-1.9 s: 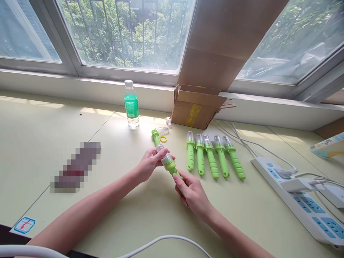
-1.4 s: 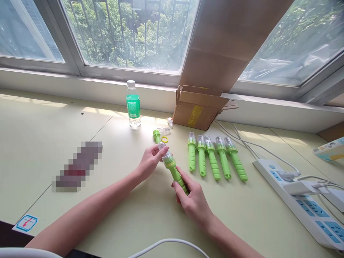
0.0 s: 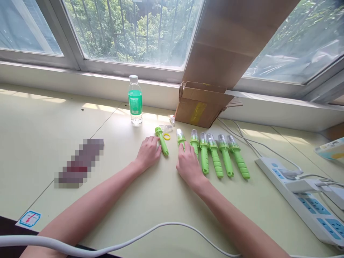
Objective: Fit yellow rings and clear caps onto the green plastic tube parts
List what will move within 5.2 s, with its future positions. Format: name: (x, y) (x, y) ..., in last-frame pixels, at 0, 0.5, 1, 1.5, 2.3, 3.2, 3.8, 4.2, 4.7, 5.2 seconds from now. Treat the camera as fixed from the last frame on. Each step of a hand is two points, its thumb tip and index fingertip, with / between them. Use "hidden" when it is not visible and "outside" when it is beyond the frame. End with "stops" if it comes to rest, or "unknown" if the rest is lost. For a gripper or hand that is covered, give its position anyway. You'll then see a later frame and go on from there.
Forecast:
green tube without cap: (162, 141) (162, 141) (159, 141) (159, 141) (159, 140) (159, 142) (159, 142) (169, 142) (177, 150) (182, 151)
left hand: (161, 147)/(161, 142) (158, 150)/(167, 143) (168, 155)/(168, 145) (168, 154)/(166, 148) (168, 154)/(166, 146) (170, 157)/(166, 148) (169, 156)/(166, 147) (176, 164)/(175, 150) (181, 178)/(182, 163) (179, 175)/(184, 165)
right hand: (185, 159)/(181, 145) (179, 153)/(181, 147) (181, 161)/(181, 152) (184, 160)/(185, 152) (183, 160)/(185, 150) (183, 163)/(183, 155) (182, 163)/(182, 154) (183, 162)/(182, 152) (180, 166)/(175, 155) (178, 166)/(175, 161)

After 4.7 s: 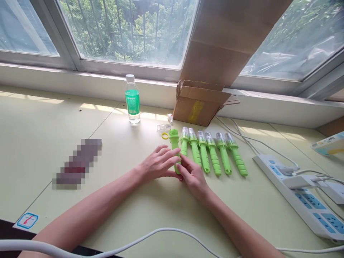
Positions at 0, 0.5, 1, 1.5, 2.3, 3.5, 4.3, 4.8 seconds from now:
green tube without cap: (175, 149) (180, 149) (182, 151) (185, 151) (183, 152) (183, 152) (177, 158) (175, 160)
yellow ring: (165, 135) (165, 135) (165, 135) (165, 135) (161, 135) (162, 141) (163, 142) (160, 139)
left hand: (180, 177)/(180, 162) (178, 173)/(182, 163) (168, 151)/(167, 141) (168, 154)/(169, 143) (169, 155)/(167, 138) (161, 146)/(161, 147) (160, 145)/(162, 144) (162, 142)/(158, 140)
right hand: (178, 165)/(173, 153) (176, 165)/(173, 159) (176, 163)/(176, 161) (173, 166)/(177, 163) (173, 166)/(176, 165) (174, 166)/(177, 166) (184, 172)/(185, 171) (183, 172)/(182, 170)

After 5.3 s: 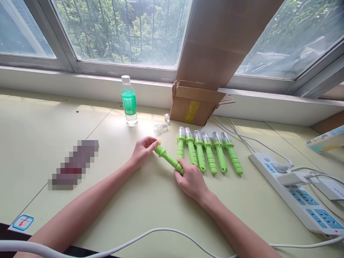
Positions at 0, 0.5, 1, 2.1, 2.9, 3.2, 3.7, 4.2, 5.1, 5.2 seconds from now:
green tube without cap: (170, 159) (172, 158) (172, 160) (174, 160) (175, 158) (175, 159) (175, 158) (176, 158) (177, 160) (177, 161)
left hand: (160, 143)/(159, 143) (163, 146)/(161, 145) (164, 150)/(159, 146) (165, 151)/(159, 148) (168, 154)/(160, 149) stops
right hand: (179, 172)/(176, 169) (179, 169)/(175, 165) (180, 169)/(175, 164) (175, 166)/(174, 162) (175, 165)/(174, 166) (175, 165)/(174, 166) (175, 165)/(174, 167) (176, 163)/(177, 169) (179, 160)/(177, 168) (179, 160)/(177, 168)

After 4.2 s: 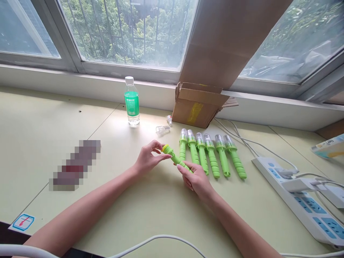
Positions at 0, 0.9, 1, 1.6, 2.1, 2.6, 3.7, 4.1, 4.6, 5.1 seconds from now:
green tube without cap: (178, 161) (179, 163) (179, 163) (180, 164) (182, 163) (181, 165) (181, 166) stops
yellow ring: (165, 148) (165, 148) (165, 148) (168, 148) (170, 147) (170, 149) (171, 151) stops
left hand: (171, 157)/(162, 151) (172, 158)/(164, 151) (171, 158)/(163, 152) (172, 158)/(166, 151) (173, 161)/(168, 149) (171, 159)/(169, 152) (173, 161)/(168, 155) (174, 163)/(169, 155) (172, 162)/(169, 155) (174, 165)/(169, 156)

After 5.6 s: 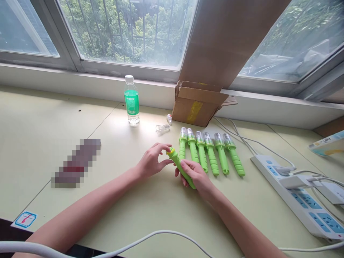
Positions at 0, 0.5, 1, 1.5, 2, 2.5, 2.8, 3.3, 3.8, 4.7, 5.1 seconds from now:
right hand: (181, 162)/(177, 171) (179, 164)/(177, 168) (178, 167)/(179, 167) (179, 164)/(177, 165) (179, 165)/(176, 165) (180, 162)/(175, 169) (176, 168)/(176, 166) (179, 163)/(176, 167) stops

